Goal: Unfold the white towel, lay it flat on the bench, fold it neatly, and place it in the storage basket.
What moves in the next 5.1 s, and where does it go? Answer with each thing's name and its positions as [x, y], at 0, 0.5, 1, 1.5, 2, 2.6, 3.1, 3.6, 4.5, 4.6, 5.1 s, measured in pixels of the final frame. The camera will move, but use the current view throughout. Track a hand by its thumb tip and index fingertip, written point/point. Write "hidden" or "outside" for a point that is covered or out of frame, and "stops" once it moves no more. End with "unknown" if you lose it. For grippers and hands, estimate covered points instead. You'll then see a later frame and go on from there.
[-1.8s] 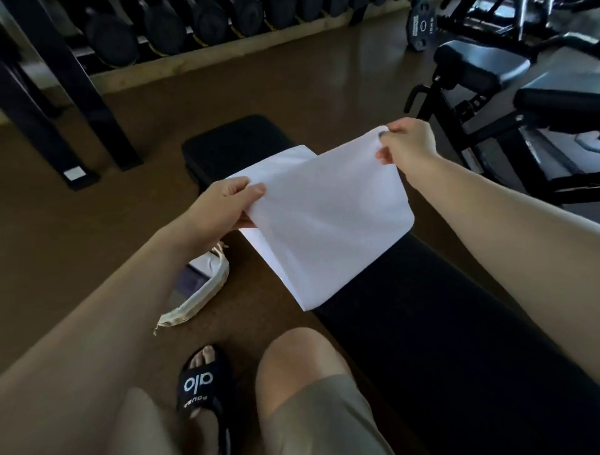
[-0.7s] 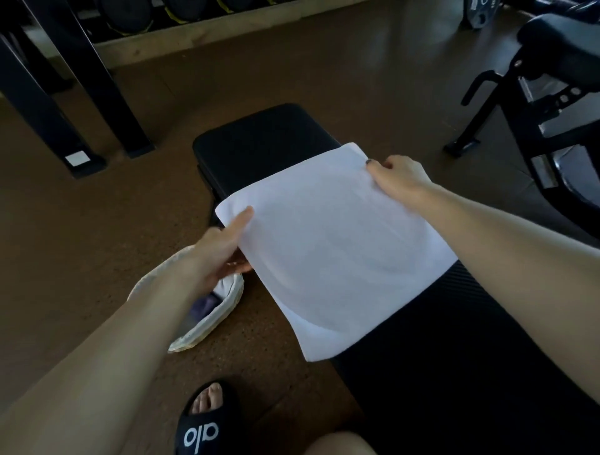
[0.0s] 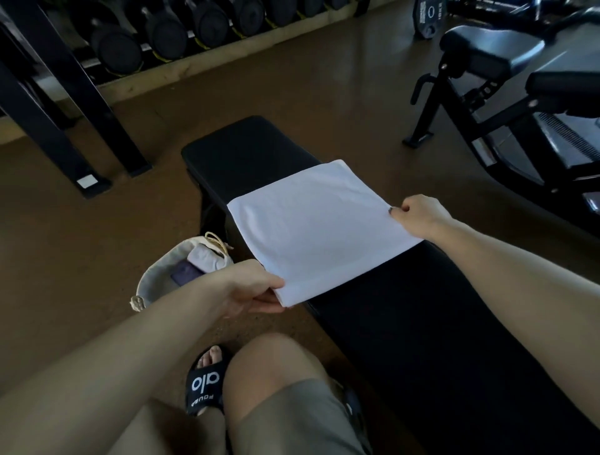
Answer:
white towel: [321, 231] [345, 255] [337, 261] [340, 263] [347, 263] [344, 263] [344, 256] [344, 256] [346, 262] [342, 257] [334, 259]
left hand: [282, 285]/[291, 284] [297, 275]/[276, 275] [256, 218]/[247, 204] [253, 208]/[253, 211] [254, 206]/[255, 204] [253, 204]/[254, 204] [317, 248]/[306, 220] [316, 317]/[302, 247] [256, 210]/[255, 212] [251, 212]/[250, 214] [251, 212]/[248, 215]
right hand: [393, 208]/[406, 222] [422, 233]/[434, 245] [365, 184]/[370, 176] [357, 180]/[356, 177] [369, 183]/[365, 179] [372, 175]/[369, 178] [324, 234]/[319, 213] [386, 243]/[389, 221] [362, 185]/[365, 176] [361, 181]/[364, 170] [357, 171]/[358, 173]

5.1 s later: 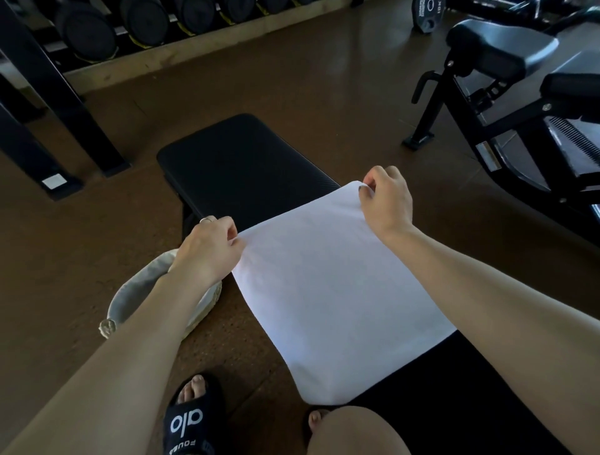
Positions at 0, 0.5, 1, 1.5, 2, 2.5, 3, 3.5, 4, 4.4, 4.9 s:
white towel: [339, 293] [337, 293] [338, 292] [337, 292] [338, 288] [338, 282] [327, 250] [287, 135] [296, 146] [291, 100] [323, 273]
left hand: [240, 235]/[236, 239] [231, 237]/[226, 242] [229, 238]/[227, 242] [229, 238]/[225, 240] [229, 233]/[226, 237] [227, 227]/[223, 229] [215, 185]/[210, 186] [135, 72]/[142, 75] [144, 45]/[157, 58] [141, 36]/[139, 27] [225, 324]/[231, 324]
right hand: [366, 185]/[367, 187] [361, 183]/[360, 183] [354, 186]/[353, 185] [350, 185]/[346, 182] [354, 175]/[354, 178] [358, 169]/[361, 174] [393, 124]/[402, 129] [443, 40]/[428, 51] [424, 42]/[403, 32] [448, 52]/[443, 42] [406, 346]/[410, 349]

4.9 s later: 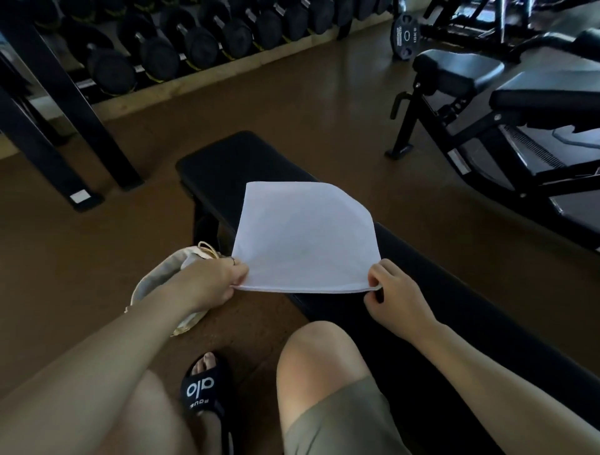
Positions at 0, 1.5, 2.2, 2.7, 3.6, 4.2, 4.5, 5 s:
white towel: [306, 239] [325, 237] [325, 253] [325, 254] [326, 252] stops
left hand: [234, 282]/[238, 281] [258, 253]/[261, 256] [255, 219]/[255, 225] [246, 301]/[262, 260] [242, 256]/[253, 255] [268, 198]/[268, 217] [268, 199]/[268, 214] [285, 205]/[276, 200]
right hand: [372, 294]/[372, 292] [344, 276]/[356, 270] [374, 290]/[371, 279] [382, 287]/[378, 280] [383, 282]/[381, 274] [398, 246]/[395, 241] [397, 241]/[399, 234] [391, 235]/[401, 229]

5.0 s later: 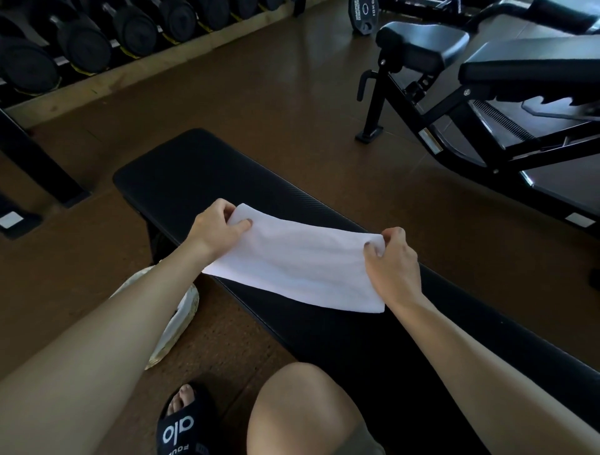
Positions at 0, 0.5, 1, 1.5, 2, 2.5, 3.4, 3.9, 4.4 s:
white towel: [302, 263] [303, 263] [297, 263] [297, 263] [295, 264] [317, 270] [306, 260] stops
left hand: [249, 217]/[238, 210] [243, 212]/[246, 199] [280, 240]/[289, 217] [298, 248]/[299, 212] [251, 256]/[225, 228] [240, 231]/[263, 214] [351, 324]/[336, 288] [323, 311]/[315, 325] [331, 314]/[349, 287]
right hand: [374, 240]/[384, 230] [369, 245]/[383, 230] [306, 242]/[315, 212] [322, 244]/[333, 216] [332, 251]/[339, 227] [366, 267]/[374, 269] [362, 249]/[354, 248] [405, 294]/[364, 273] [370, 276]/[364, 273]

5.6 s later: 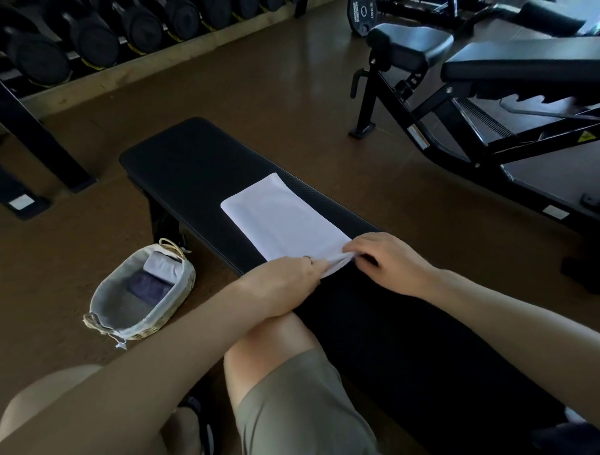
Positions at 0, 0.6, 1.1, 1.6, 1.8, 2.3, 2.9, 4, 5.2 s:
white towel: [286, 227] [281, 232] [277, 232] [277, 232] [278, 232] [277, 229] [268, 216] [263, 211] [254, 197]
left hand: [315, 274]/[317, 274] [281, 254]/[272, 265] [268, 255]/[264, 256] [269, 255]/[271, 246] [269, 273]/[285, 263] [285, 282]/[285, 257] [254, 235]/[256, 224] [260, 244]/[276, 225] [230, 194]/[228, 201]
right hand: [355, 257]/[342, 250] [323, 231]/[329, 241] [321, 228]/[329, 239] [325, 233]/[322, 230] [320, 255]/[315, 237] [333, 261]/[308, 238] [301, 219]/[299, 216] [296, 214]/[290, 211] [268, 185]/[281, 188]

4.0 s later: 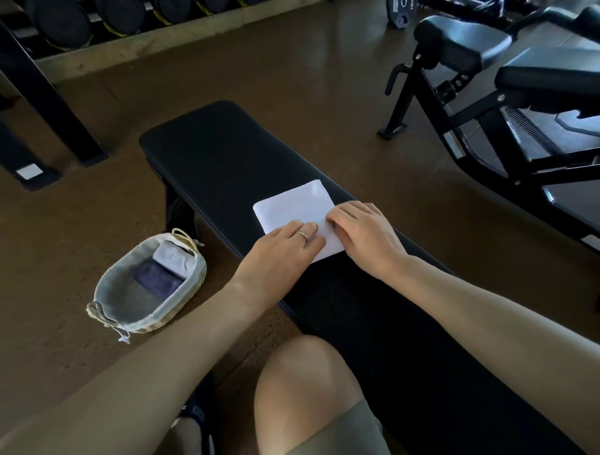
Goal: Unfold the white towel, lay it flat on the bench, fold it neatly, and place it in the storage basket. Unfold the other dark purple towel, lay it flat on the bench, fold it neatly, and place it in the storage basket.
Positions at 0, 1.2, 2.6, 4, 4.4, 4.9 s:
white towel: [300, 220] [290, 201] [107, 281] [136, 302] stops
left hand: [293, 257]/[315, 238] [264, 196]/[260, 203] [92, 257]/[87, 253] [136, 260]/[137, 261] [279, 218]/[277, 226] outside
right hand: [336, 227]/[329, 222] [306, 189]/[317, 193] [121, 292]/[140, 284] [140, 269]/[145, 258] [300, 216]/[302, 205] outside

